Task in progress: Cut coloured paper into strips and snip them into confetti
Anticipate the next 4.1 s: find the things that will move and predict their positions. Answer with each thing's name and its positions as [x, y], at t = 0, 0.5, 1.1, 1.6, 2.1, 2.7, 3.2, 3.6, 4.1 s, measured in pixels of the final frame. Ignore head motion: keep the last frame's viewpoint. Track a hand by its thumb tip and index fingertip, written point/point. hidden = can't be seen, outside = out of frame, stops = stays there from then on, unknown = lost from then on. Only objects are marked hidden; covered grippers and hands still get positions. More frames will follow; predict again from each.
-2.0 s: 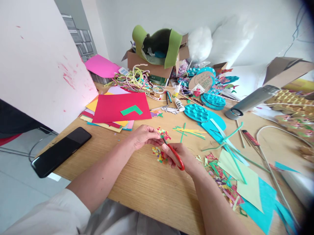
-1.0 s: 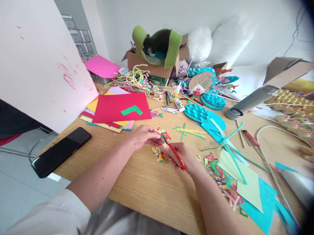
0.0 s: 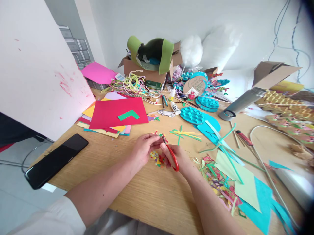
right hand: [158, 145]/[163, 159] [157, 146]/[162, 160] [156, 146]/[162, 160] [156, 145]/[164, 160] [157, 144]/[164, 159] [160, 143]/[164, 160] [157, 150]/[165, 162] stops

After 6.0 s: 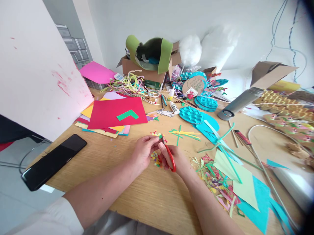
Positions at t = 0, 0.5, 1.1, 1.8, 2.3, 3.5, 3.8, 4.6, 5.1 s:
left hand: [161, 139]/[160, 139] [161, 139]/[161, 139] [161, 139]/[161, 139] [161, 139]/[161, 139] [159, 138]/[160, 139] [158, 139]/[158, 141] [158, 140]/[158, 141] [157, 144]/[157, 145] [157, 144]/[157, 145]
right hand: [158, 143]/[162, 160] [155, 144]/[162, 160] [155, 145]/[162, 160] [156, 145]/[164, 159] [157, 147]/[163, 161] [156, 152]/[166, 162] [156, 152]/[167, 163] [155, 154]/[163, 166] [156, 155]/[164, 165]

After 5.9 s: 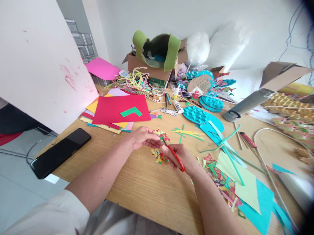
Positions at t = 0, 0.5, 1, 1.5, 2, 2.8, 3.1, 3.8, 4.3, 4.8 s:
left hand: [161, 139]/[161, 141] [162, 138]/[162, 140] [162, 138]/[161, 139] [163, 137]/[162, 137] [165, 136]/[163, 136] [163, 136]/[163, 137] [163, 134]/[162, 136] [163, 135]/[162, 137] [163, 135]/[163, 137] [159, 131]/[158, 133]
right hand: [159, 149]/[169, 160] [159, 148]/[169, 160] [159, 147]/[168, 160] [160, 146]/[169, 158] [158, 143]/[165, 157] [158, 144]/[166, 157] [158, 144]/[167, 158] [158, 144]/[167, 158] [158, 144]/[167, 158] [176, 133]/[169, 153]

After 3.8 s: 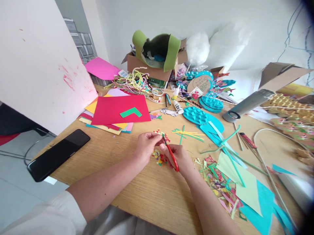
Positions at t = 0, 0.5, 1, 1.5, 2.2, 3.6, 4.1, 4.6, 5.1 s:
red-handled scissors: [171, 153] [171, 153] [178, 151] [178, 150] [178, 149] [204, 159] [237, 187] outside outside
left hand: [164, 137]/[163, 138] [163, 136]/[163, 138] [159, 132]/[159, 134] [156, 130]/[155, 132] [153, 128]/[153, 130] [148, 121]/[149, 124] [153, 123]/[153, 126] [163, 161]/[171, 156] [166, 171]/[176, 162]
right hand: [158, 145]/[168, 159] [159, 146]/[168, 159] [177, 134]/[170, 155] [183, 131]/[169, 152] [171, 146]/[178, 150] [198, 156]/[196, 155] [223, 173]/[228, 177] [258, 216]/[255, 216] [239, 220]/[237, 219]

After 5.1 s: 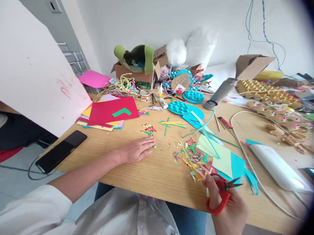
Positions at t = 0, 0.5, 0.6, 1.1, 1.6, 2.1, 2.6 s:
red-handled scissors: [220, 191] [216, 191] [215, 190] [212, 188] [189, 188] [166, 170] [165, 170]
left hand: [150, 152]/[159, 144] [148, 155]/[157, 146] [145, 149]/[154, 141] [143, 153]/[152, 145] [137, 143]/[143, 135] [139, 132]/[144, 125] [139, 122]/[143, 118]
right hand: [206, 177]/[208, 180] [203, 177]/[205, 181] [202, 176]/[205, 182] [198, 175]/[201, 179] [179, 183]/[187, 184] [169, 171]/[168, 173] [167, 138]/[169, 132]

